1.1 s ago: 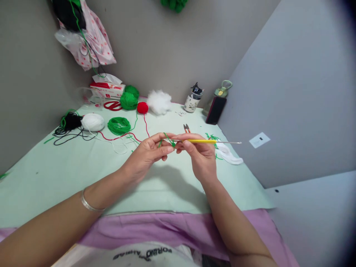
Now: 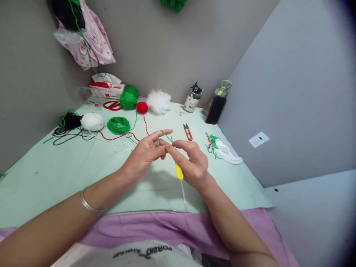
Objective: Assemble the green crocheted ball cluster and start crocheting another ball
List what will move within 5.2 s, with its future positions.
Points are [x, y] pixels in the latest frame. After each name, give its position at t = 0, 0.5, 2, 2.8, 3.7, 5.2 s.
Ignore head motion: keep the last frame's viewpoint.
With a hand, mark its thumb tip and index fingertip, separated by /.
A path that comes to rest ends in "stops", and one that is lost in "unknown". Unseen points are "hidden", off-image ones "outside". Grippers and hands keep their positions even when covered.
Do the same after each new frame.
yellow-handled crochet hook: [178, 169] [194, 155] [197, 146] [207, 139] [182, 166] [185, 161]
left hand: [174, 145]/[174, 131] [177, 146]/[178, 134] stops
right hand: [176, 154]/[164, 151] [178, 148]/[169, 145] [179, 147]/[171, 143] [190, 142]/[180, 142] [177, 150]/[166, 147] [175, 150]/[167, 145]

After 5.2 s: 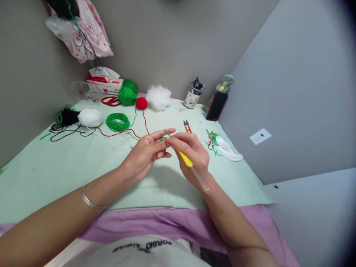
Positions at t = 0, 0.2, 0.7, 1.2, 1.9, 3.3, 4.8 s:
yellow-handled crochet hook: [185, 157] [210, 137] [209, 136] [205, 138] [208, 134] [191, 136] [174, 132]
small green crochet piece with working yarn: [169, 138] [170, 138] [173, 143] [174, 142] [171, 140] [175, 143] [167, 134]
left hand: [175, 140]/[177, 132] [172, 139]/[176, 133] [174, 139]/[176, 131] [175, 140]/[176, 127] [171, 139]/[177, 132] [173, 139]/[175, 134] [163, 130]/[163, 128]
right hand: [175, 147]/[165, 142] [190, 137]/[183, 135] [191, 138]/[181, 138] [188, 138]/[180, 137] [193, 133]/[186, 135] [175, 138]/[178, 137] [167, 133]/[170, 137]

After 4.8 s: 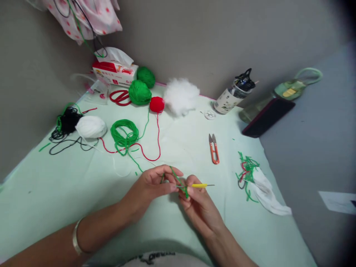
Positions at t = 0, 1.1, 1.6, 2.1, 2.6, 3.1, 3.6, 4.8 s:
yellow-handled crochet hook: [197, 185] [212, 195] outside outside outside outside outside outside
small green crochet piece with working yarn: [185, 191] [187, 191] [196, 258] outside outside outside outside outside
left hand: [181, 185]/[181, 177] [182, 195]/[185, 177] [195, 249]/[197, 210] outside/[193, 234] outside/[178, 230] outside/[176, 218] outside/[173, 226] [161, 266]/[171, 219]
right hand: [186, 188]/[189, 189] [190, 190]/[193, 187] outside/[208, 253] outside outside outside outside outside

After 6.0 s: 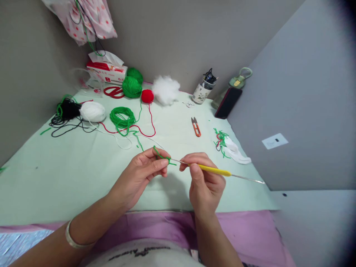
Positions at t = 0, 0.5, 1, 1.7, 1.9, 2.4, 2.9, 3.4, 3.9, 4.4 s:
yellow-handled crochet hook: [211, 170] [209, 165] [208, 171] [187, 192] [214, 164] [212, 162] [217, 172] [184, 193] [209, 166] [206, 184]
small green crochet piece with working yarn: [169, 161] [170, 162] [171, 162] [169, 161] [170, 159] [172, 165] [172, 160] [172, 159] [176, 163] [174, 163]
left hand: [170, 160]/[170, 158] [172, 161]/[171, 158] [174, 161]/[170, 160] [175, 161]/[175, 149] [171, 158]/[173, 146] [173, 159]/[175, 146] stops
right hand: [192, 162]/[185, 162] [192, 161]/[185, 161] [188, 165]/[181, 164] [177, 170]/[170, 162] [195, 160]/[188, 159] [197, 161]/[186, 162] [192, 164]/[183, 162] [177, 170]/[168, 164] [189, 161]/[183, 160] [183, 172]/[174, 166]

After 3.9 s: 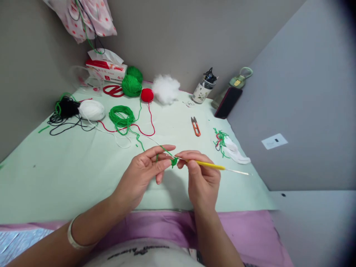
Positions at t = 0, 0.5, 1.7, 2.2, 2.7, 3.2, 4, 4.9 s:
yellow-handled crochet hook: [208, 165] [205, 184] [201, 192] [210, 166] [211, 182] [211, 168] [205, 170] [211, 165]
right hand: [188, 159]/[182, 158] [182, 171]/[173, 165] [180, 174]/[171, 167] [192, 162]/[182, 159] [188, 172]/[179, 165] [193, 162]/[184, 159] [187, 163]/[180, 162] [193, 161]/[185, 160]

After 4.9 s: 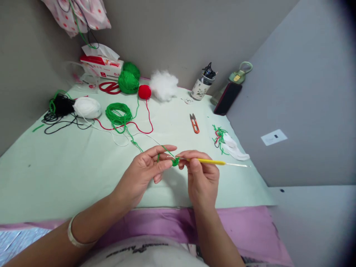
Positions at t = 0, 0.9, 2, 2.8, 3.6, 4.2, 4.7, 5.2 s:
yellow-handled crochet hook: [209, 162] [180, 194] [208, 167] [210, 182] [211, 171] [206, 173] [209, 171] [208, 182]
small green crochet piece with working yarn: [175, 162] [174, 161] [175, 161] [170, 160] [170, 161] [168, 162] [170, 161] [171, 161]
left hand: [176, 160]/[177, 149] [175, 159]/[176, 147] [177, 160]/[178, 147] [170, 161]/[171, 146] [169, 162]/[171, 148] [169, 164]/[172, 151] [173, 161]/[171, 148] [173, 161]/[171, 147]
right hand: [191, 158]/[182, 158] [175, 172]/[164, 167] [189, 161]/[182, 158] [185, 172]/[178, 168] [191, 166]/[183, 164] [185, 168]/[176, 166] [189, 164]/[181, 162] [187, 171]/[180, 169]

